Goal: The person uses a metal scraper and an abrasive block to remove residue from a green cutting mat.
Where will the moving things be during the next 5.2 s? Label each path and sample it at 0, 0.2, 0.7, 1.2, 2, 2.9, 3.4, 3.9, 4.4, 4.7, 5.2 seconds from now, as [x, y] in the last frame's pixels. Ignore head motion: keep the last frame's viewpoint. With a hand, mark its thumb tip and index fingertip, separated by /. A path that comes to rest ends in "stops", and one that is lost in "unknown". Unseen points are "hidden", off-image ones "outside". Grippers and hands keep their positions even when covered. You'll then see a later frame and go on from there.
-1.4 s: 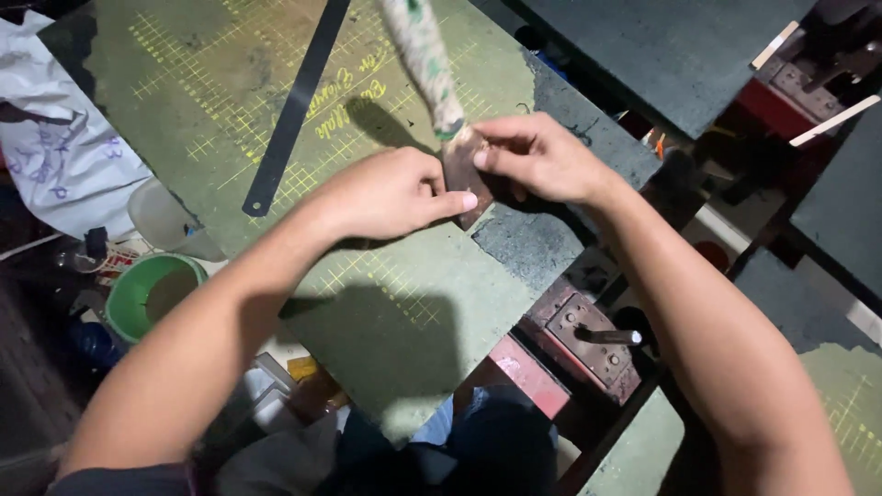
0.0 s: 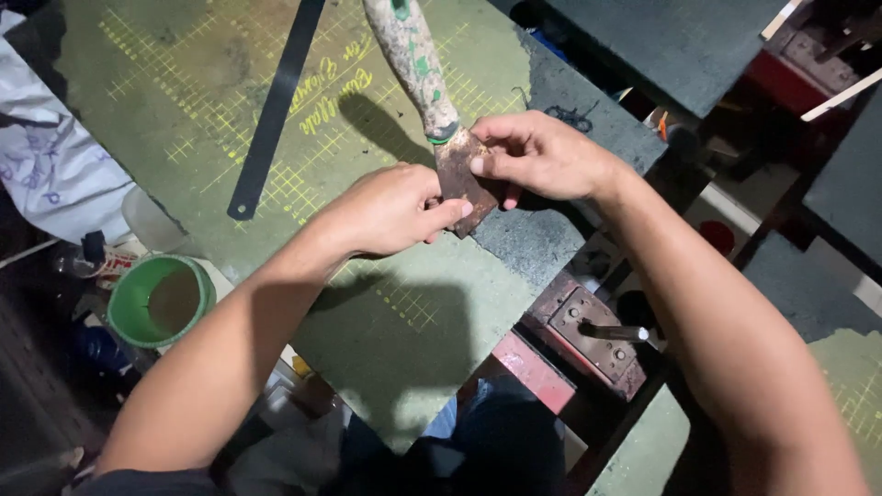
rusty metal scraper with green-speckled handle: [448, 142] [455, 117] [526, 105] [515, 120] [518, 118] [510, 116] [507, 119] [501, 129] [442, 145] [446, 146] [451, 150]
left hand: [461, 207]/[445, 230] [458, 187]/[453, 217] [495, 175]/[474, 188] [485, 188]/[469, 192] [487, 185]/[473, 193] [494, 182]/[463, 191] [494, 186]/[460, 193] [484, 196]/[458, 205] [464, 192]/[441, 217] [467, 190]/[454, 222] [472, 201]/[441, 233]
right hand: [467, 169]/[461, 168] [485, 141]/[478, 141] [535, 147]/[534, 146] [525, 145]/[517, 140] [530, 149]/[518, 133] [519, 150]/[512, 132] [517, 153]/[509, 134] [512, 162]/[497, 141] [468, 162]/[445, 156] [471, 166]/[456, 159] [475, 174]/[472, 170]

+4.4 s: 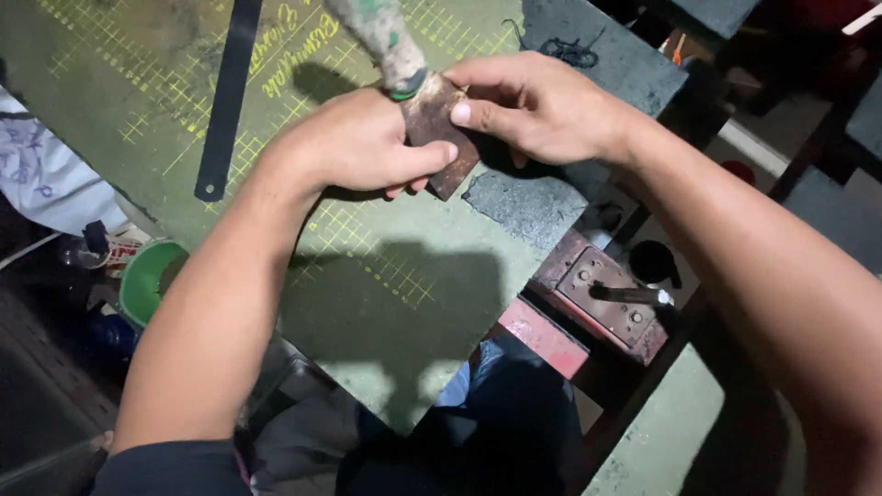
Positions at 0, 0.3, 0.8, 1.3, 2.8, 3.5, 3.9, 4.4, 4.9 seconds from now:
rusty metal scraper with green-speckled handle: [419, 96] [424, 97] [431, 102] [445, 93] [471, 66] [469, 72] [450, 66] [441, 86] [452, 87]
left hand: [450, 151]/[426, 182] [453, 148]/[441, 186] [460, 160]/[428, 199] [463, 152]/[453, 182] [487, 131]/[439, 156] [490, 144]/[464, 171] [465, 147]/[436, 182] [466, 157]/[441, 186] [475, 155]/[444, 195]
right hand: [451, 114]/[425, 109] [455, 118]/[438, 112] [460, 128]/[457, 124] [471, 121]/[466, 124] [495, 91]/[488, 89] [496, 102]/[486, 102] [475, 104]/[470, 108] [471, 115]/[456, 115] [476, 116]/[475, 121]

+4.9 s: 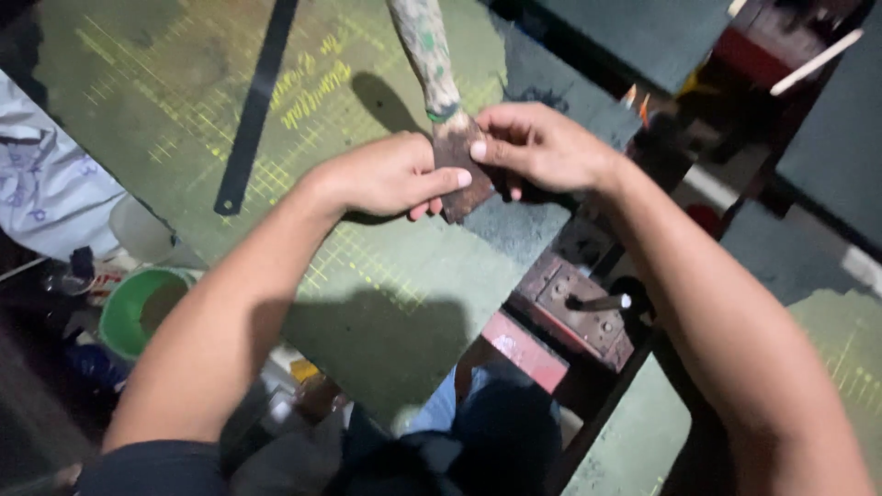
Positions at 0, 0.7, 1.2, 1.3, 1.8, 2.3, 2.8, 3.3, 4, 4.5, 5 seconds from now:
rusty metal scraper with green-speckled handle: [449, 125] [503, 92] [505, 97] [507, 92] [505, 84] [512, 92] [521, 90] [518, 96] [520, 98] [529, 87] [523, 94]
left hand: [468, 181]/[440, 215] [494, 153]/[480, 169] [477, 155]/[466, 169] [487, 148]/[468, 165] [494, 147]/[480, 167] [494, 152]/[472, 171] [487, 155]/[459, 164] [484, 164]/[455, 172] [487, 167]/[457, 173] [493, 153]/[469, 164] [488, 162]/[458, 171]
right hand: [468, 150]/[467, 154] [502, 123]/[505, 120] [511, 114]/[510, 123] [514, 108]/[505, 112] [516, 101]/[517, 105] [520, 106]/[513, 105] [526, 107]/[520, 109] [518, 117]/[521, 123] [521, 116]/[525, 123] [531, 105]/[530, 111] [525, 112]/[534, 124]

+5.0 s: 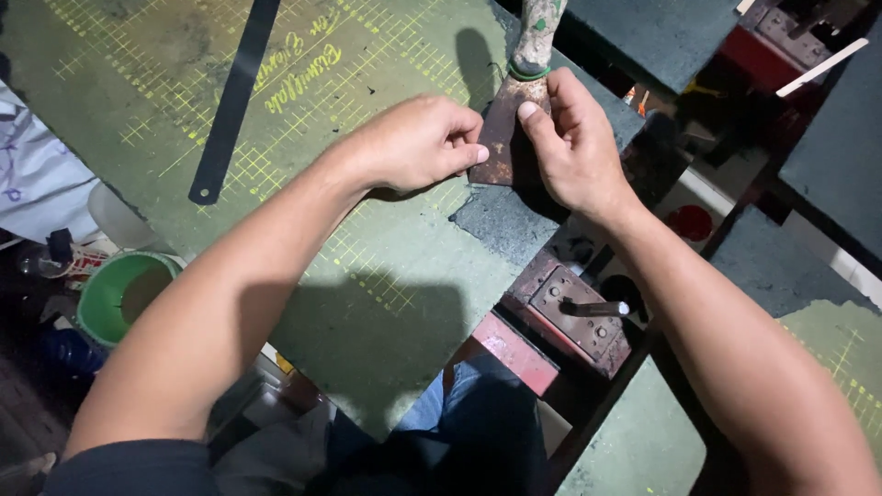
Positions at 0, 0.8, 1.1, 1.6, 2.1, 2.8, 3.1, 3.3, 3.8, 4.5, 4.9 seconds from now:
rusty metal scraper with green-speckled handle: [525, 84] [524, 87] [534, 74] [520, 92] [532, 90] [522, 89] [519, 91] [519, 88] [506, 102] [542, 97] [560, 97]
left hand: [485, 155]/[453, 163] [484, 159]/[449, 162] [487, 140]/[459, 155] [481, 164]/[450, 169] [483, 163]/[475, 170] [470, 157]/[459, 169] [469, 159]/[456, 165] [465, 155]/[454, 166] [467, 173]/[451, 176] [482, 154]/[471, 169] [507, 161]/[490, 171]
right hand: [527, 103]/[536, 117] [525, 104]/[531, 117] [534, 94]/[545, 113] [520, 113]/[536, 127] [532, 110]/[538, 120] [522, 110]/[524, 116] [523, 111]/[525, 116] [520, 110]/[522, 114] [513, 126]/[517, 128] [526, 153]/[530, 153] [541, 133]/[546, 144]

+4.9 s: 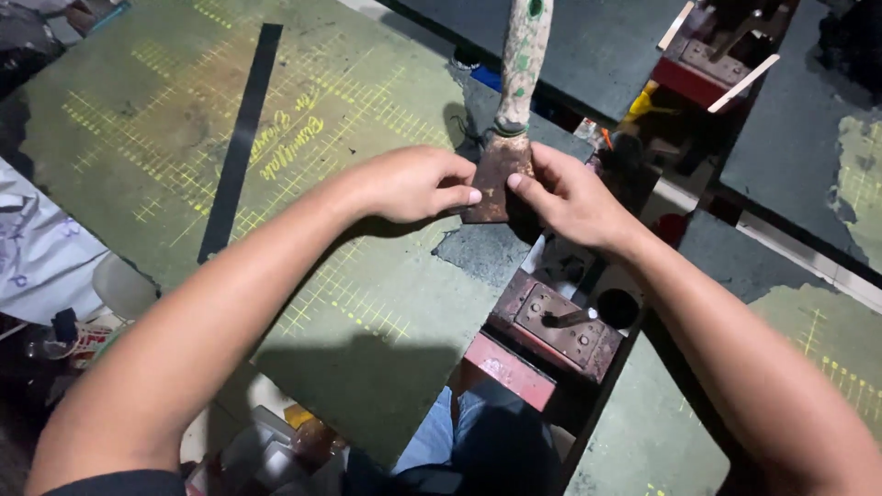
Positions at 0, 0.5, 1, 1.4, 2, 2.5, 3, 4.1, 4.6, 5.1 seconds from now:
rusty metal scraper with green-speckled handle: [510, 138] [516, 140] [513, 147] [512, 135] [507, 146] [511, 148] [510, 148] [481, 140] [489, 143] [472, 147]
left hand: [474, 196]/[462, 205] [471, 192]/[469, 201] [467, 199]/[463, 209] [461, 191]/[464, 198] [462, 202]/[460, 213] [464, 204]/[459, 215] [462, 203]/[460, 211] [451, 201]/[439, 207] [454, 205]/[444, 213] [444, 208]/[427, 215]
right hand: [498, 169]/[505, 177] [498, 180]/[507, 186] [501, 181]/[505, 185] [495, 172]/[503, 179] [499, 173]/[508, 182] [495, 187]/[509, 189] [495, 184]/[505, 190] [484, 175]/[499, 179] [485, 177]/[499, 179] [462, 187]/[472, 185]

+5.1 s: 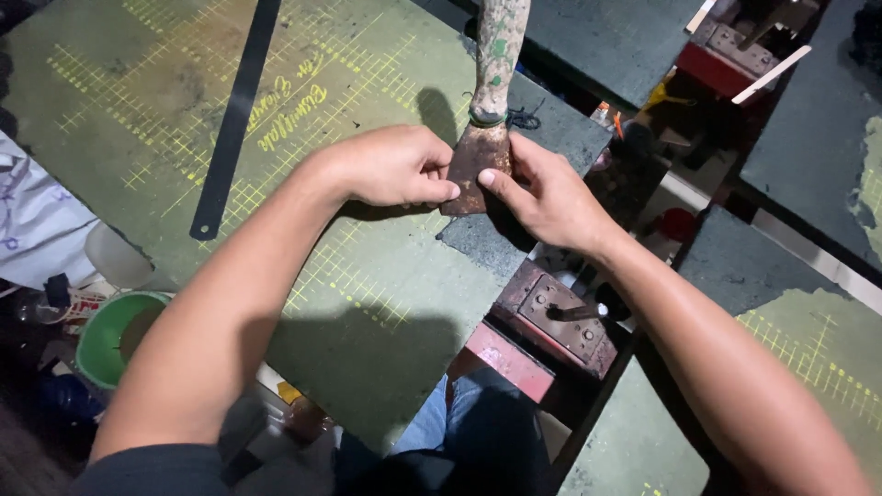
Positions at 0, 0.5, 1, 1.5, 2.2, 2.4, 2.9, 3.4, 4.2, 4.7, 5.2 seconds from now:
rusty metal scraper with green-speckled handle: [485, 128] [487, 130] [501, 123] [483, 135] [531, 115] [532, 121] [532, 130] [530, 128] [556, 129] stops
left hand: [451, 192]/[433, 198] [450, 194]/[434, 203] [454, 185]/[445, 195] [448, 197]/[433, 207] [484, 178]/[477, 188] [488, 183]/[477, 190] [478, 188]/[474, 198] [477, 185]/[473, 197] [500, 180]/[470, 179] [494, 176]/[478, 198] [489, 179]/[491, 186]
right hand: [472, 171]/[483, 169] [472, 170]/[482, 172] [492, 166]/[507, 168] [480, 174]/[492, 174] [513, 155]/[517, 148] [519, 155]/[526, 144] [527, 153]/[536, 150] [518, 166]/[530, 161] [538, 158]/[539, 140] [532, 164]/[546, 163] [536, 150]/[540, 153]

